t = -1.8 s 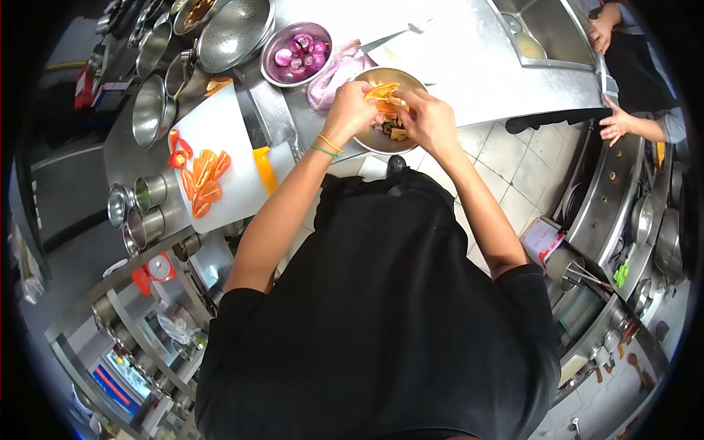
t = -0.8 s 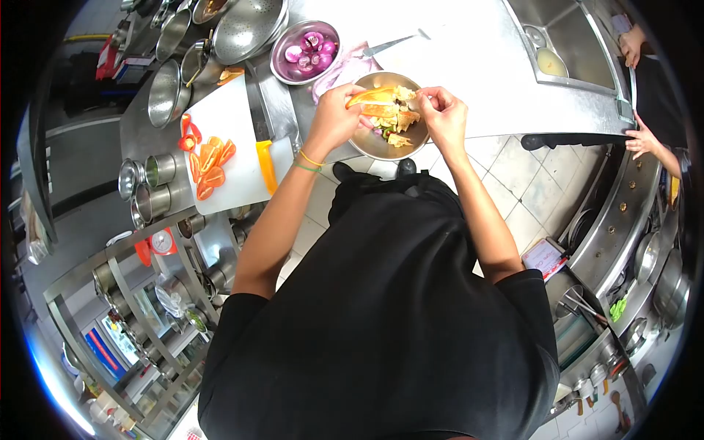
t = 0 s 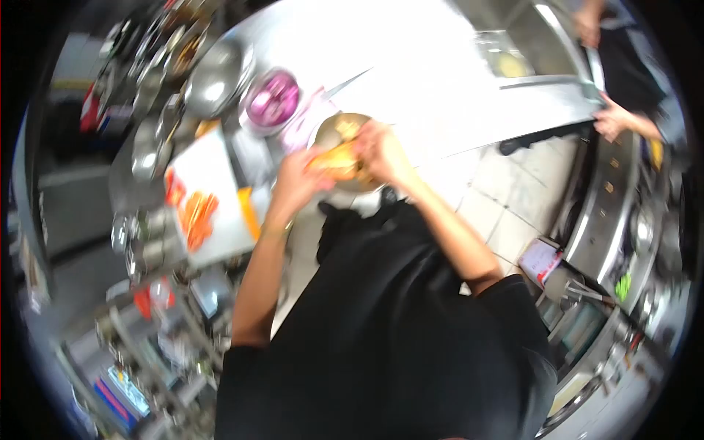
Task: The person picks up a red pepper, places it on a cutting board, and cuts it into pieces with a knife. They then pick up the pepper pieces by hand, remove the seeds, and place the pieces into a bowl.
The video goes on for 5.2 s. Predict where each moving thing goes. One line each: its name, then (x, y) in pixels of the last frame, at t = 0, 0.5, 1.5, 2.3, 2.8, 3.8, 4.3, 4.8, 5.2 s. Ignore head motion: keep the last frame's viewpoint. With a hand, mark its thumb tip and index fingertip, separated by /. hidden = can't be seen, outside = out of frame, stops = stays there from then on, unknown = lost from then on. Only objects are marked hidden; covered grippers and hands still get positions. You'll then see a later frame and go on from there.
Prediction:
yellow-handled knife: (240, 178) (240, 178) (240, 178) (231, 190) (233, 217) (236, 173) (232, 160) stops
orange-red pepper piece: (336, 162) (325, 149) (229, 220) (242, 226) (257, 217) (238, 230) (202, 235) (183, 218) (183, 218)
wide orange pepper piece: (206, 128) (206, 128) (206, 128) (206, 128) (206, 128) (206, 128) (206, 128) (206, 128) (221, 118)
left hand: (317, 164)/(324, 153) (311, 151)/(316, 141) (223, 221)/(218, 215) (230, 224)/(224, 214) (239, 208)/(239, 206) (228, 228)/(223, 221) (195, 237)/(188, 235) (166, 203)/(163, 196) (214, 122)/(220, 111)
right hand: (361, 146)/(360, 143) (351, 152)/(345, 132) (288, 182)/(276, 172) (249, 229)/(243, 205) (251, 254)/(251, 236) (252, 194)/(243, 177) (253, 216)/(255, 212) (300, 170)/(299, 155) (255, 233)/(247, 215)

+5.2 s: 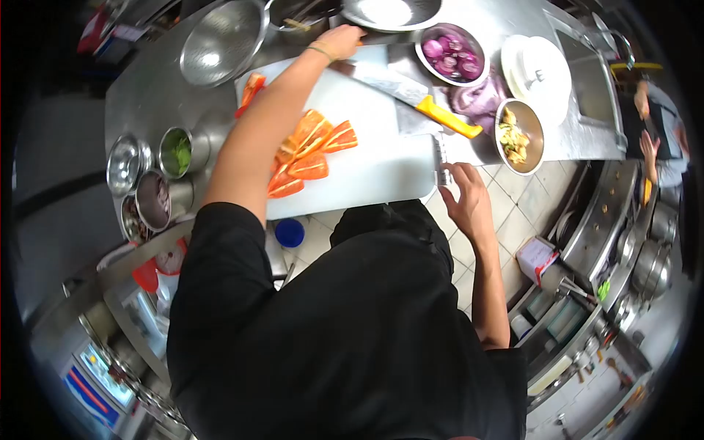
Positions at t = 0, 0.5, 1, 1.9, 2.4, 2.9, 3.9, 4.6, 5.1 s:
wide orange pepper piece: (360, 40) (417, 66) (486, 111) (525, 126) (504, 121) (368, 128) stops
narrow red pepper piece: (274, 100) (274, 100) (274, 100) (274, 100) (274, 100) (274, 100) (367, 71) (519, 124) (517, 129)
left hand: (353, 40)/(362, 32) (341, 36)/(340, 33) (489, 89)/(485, 83) (534, 119)/(532, 115) (503, 115)/(502, 111) (298, 115)/(293, 104) (349, 66)/(348, 59) (525, 122)/(522, 119) (525, 125)/(522, 128)
right hand: (445, 187)/(447, 164) (503, 210)/(510, 195) (540, 135)/(545, 119) (542, 125)/(539, 123) (537, 135)/(538, 134) (491, 133)/(489, 120) (432, 108)/(439, 84) (529, 120)/(523, 114) (529, 127)/(532, 125)

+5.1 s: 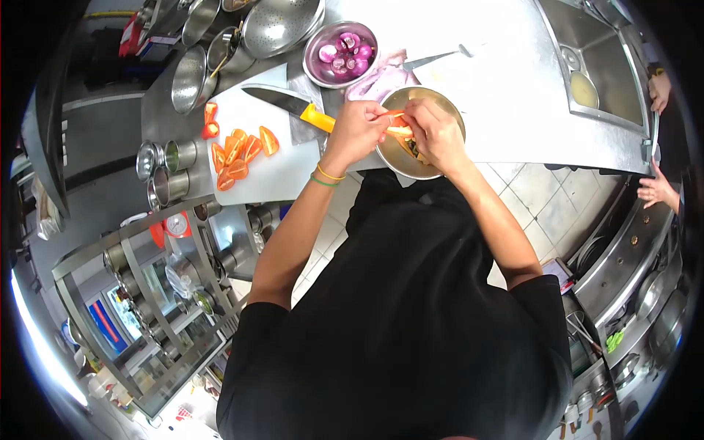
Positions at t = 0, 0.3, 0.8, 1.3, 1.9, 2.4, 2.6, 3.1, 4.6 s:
narrow red pepper piece: (397, 123) (393, 127) (384, 119) (397, 124) (393, 121) (379, 129) (323, 143) (270, 153) (270, 153)
pointed red pepper piece: (210, 112) (210, 112) (210, 112) (210, 112) (210, 112) (210, 112) (210, 112) (208, 112) (356, 135)
left hand: (393, 117)/(392, 121) (388, 119)/(388, 124) (377, 118)/(374, 112) (394, 121)/(393, 113) (381, 120)/(379, 114) (365, 130)/(360, 127) (310, 143)/(308, 140) (200, 121)/(197, 115) (347, 134)/(342, 130)
right hand: (406, 118)/(408, 114) (408, 118)/(409, 112) (425, 123)/(424, 108) (406, 135)/(407, 131) (433, 117)/(436, 117) (414, 132)/(409, 112) (418, 133)/(419, 118) (332, 134)/(334, 118) (420, 112)/(406, 99)

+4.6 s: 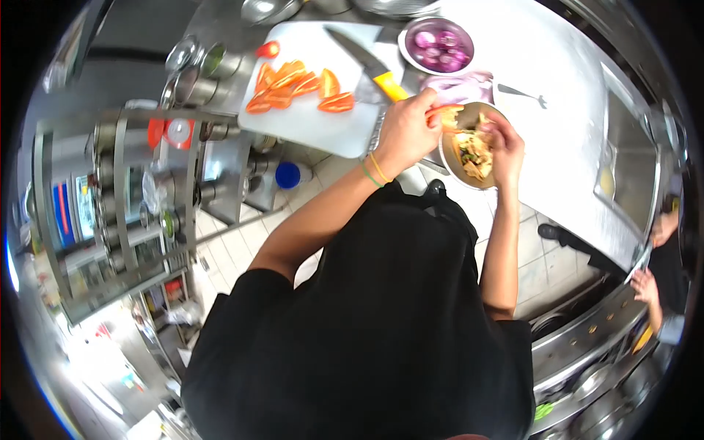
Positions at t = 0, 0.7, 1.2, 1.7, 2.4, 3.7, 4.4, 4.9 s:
yellow-handled knife: (370, 65) (370, 64) (387, 71) (403, 126) (358, 171) (361, 172) (406, 87) (395, 66)
pointed red pepper piece: (445, 115) (304, 104) stops
red pepper chunk: (268, 49) (265, 50) (277, 54) (343, 107) (339, 122) (343, 124) (331, 117) hidden
small red pepper half: hidden hidden hidden hidden hidden hidden (337, 122) (363, 129)
left hand: (434, 112)/(432, 105) (261, 59)/(255, 45) (269, 57)/(269, 42) (336, 114)/(337, 101) (330, 133)/(332, 120) (328, 134)/(331, 121) (317, 113)/(323, 103) (361, 109)/(371, 106)
right hand: (491, 129)/(485, 112) (365, 81)/(360, 67) (386, 89)/(377, 65) (373, 149)/(384, 151) (338, 214)/(343, 211) (341, 203)/(350, 195) (389, 114)/(401, 97) (414, 102)/(423, 86)

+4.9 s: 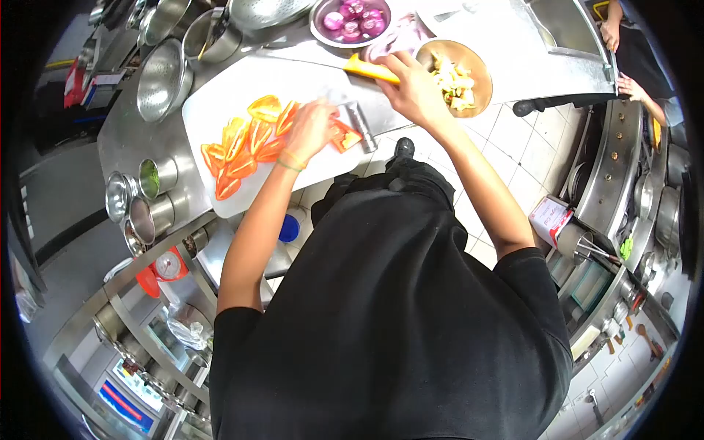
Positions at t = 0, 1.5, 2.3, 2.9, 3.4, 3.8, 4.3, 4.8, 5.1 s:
red pepper chunk: hidden (304, 150) (304, 150) (304, 150) (322, 130) (405, 78) (441, 68) (417, 71) (446, 83)
small red pepper half: (344, 135) (445, 82) (371, 52) (223, 93) stops
left hand: (328, 119)/(335, 111) (438, 74)/(439, 68) (356, 54)/(354, 48) (290, 127)/(291, 113) (313, 120)/(315, 119) (389, 68)/(385, 73) (428, 62)/(425, 65) (400, 60)/(399, 65) (426, 69)/(423, 77)
right hand: (381, 78)/(380, 58) (461, 80)/(455, 69) (463, 62)/(459, 46) (330, 159)/(324, 148) (344, 150)/(340, 131) (409, 98)/(402, 73) (446, 79)/(446, 73) (455, 67)/(457, 64) (446, 76)/(442, 61)

